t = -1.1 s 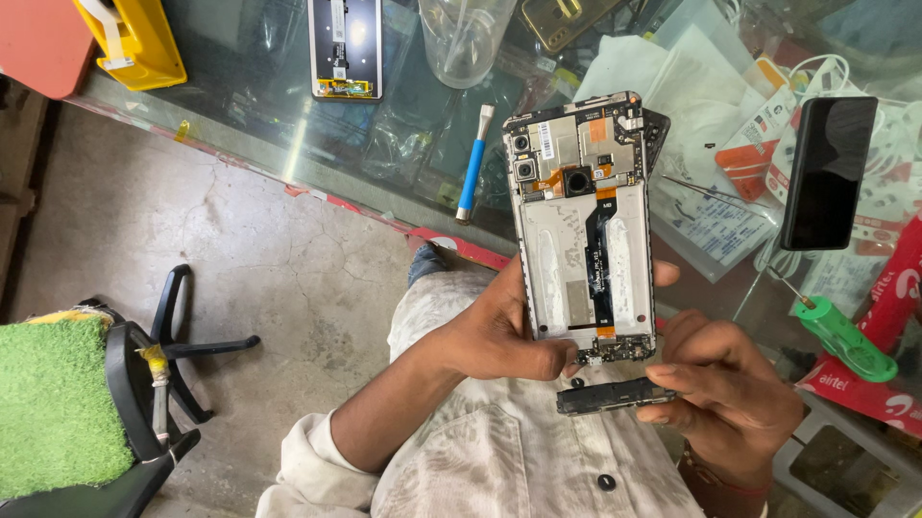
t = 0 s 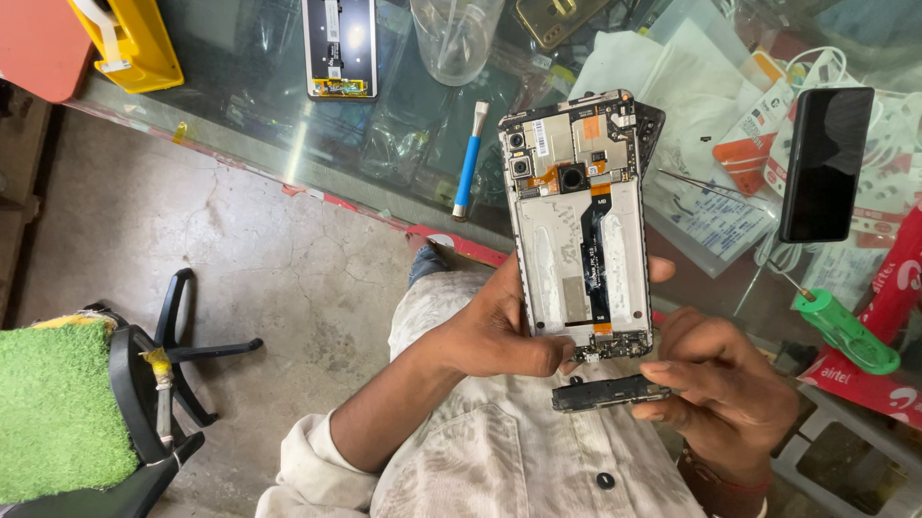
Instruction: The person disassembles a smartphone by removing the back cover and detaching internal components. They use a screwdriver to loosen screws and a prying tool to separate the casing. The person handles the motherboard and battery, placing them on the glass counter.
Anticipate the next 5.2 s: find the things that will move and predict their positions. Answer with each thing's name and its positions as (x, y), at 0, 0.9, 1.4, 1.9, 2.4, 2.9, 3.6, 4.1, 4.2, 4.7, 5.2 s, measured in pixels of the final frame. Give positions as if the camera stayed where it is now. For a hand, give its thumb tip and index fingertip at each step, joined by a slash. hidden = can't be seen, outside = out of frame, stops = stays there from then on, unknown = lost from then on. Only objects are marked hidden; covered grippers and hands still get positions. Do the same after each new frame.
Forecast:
opened smartphone chassis: (578, 227) (578, 229) (572, 228) (549, 217) (469, 200) (466, 192) (457, 199) (463, 192) stops
small black speaker module: (611, 391) (608, 393) (619, 417) (663, 331) (678, 281) stops
teal precision screwdriver: hidden hidden hidden hidden (574, 136) (574, 136) (598, 117) (700, 233) (678, 238) (647, 234) (659, 227)
left hand: (560, 358)/(605, 219) (563, 360)/(604, 224) (554, 354)/(600, 211) (535, 334)/(579, 201) (491, 303)/(497, 191) (497, 296)/(496, 189) (484, 304)/(484, 190) (492, 274)/(486, 186) (495, 273)/(486, 184) (496, 274)/(495, 190) (497, 276)/(491, 189)
right hand: (635, 419)/(654, 364) (634, 416)/(652, 362) (648, 441)/(668, 381) (674, 351)/(699, 312) (688, 295)/(708, 273) (573, 188)/(589, 170) (601, 146)/(647, 98) (678, 233)/(700, 219) (655, 239)/(679, 226) (622, 235)/(645, 222) (641, 231)/(660, 216)

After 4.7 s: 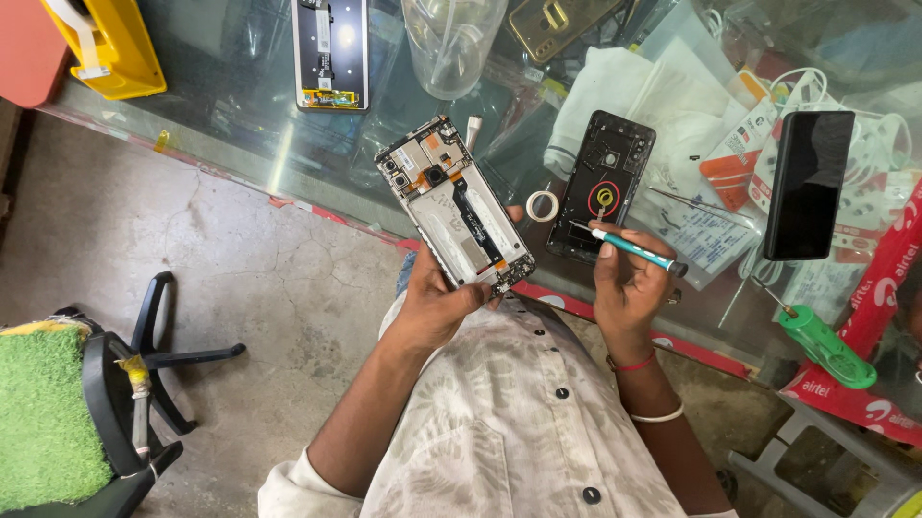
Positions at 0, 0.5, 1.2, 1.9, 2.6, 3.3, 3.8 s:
opened smartphone chassis: (455, 207) (456, 207) (457, 207) (459, 206) (461, 207) (494, 204) (507, 210)
teal precision screwdriver: (631, 248) (642, 241) (654, 220) (632, 220) (629, 225) (706, 320) (687, 365)
left hand: (485, 287)/(482, 204) (486, 288)/(479, 204) (486, 293)/(480, 205) (487, 289)/(479, 203) (490, 289)/(482, 203) (516, 303)/(522, 196) (545, 328)/(542, 202)
right hand: (607, 247)/(628, 234) (625, 243)/(643, 229) (632, 219)/(652, 205) (610, 220)/(629, 207) (606, 224)/(624, 211) (670, 311)/(709, 289) (654, 356)/(701, 328)

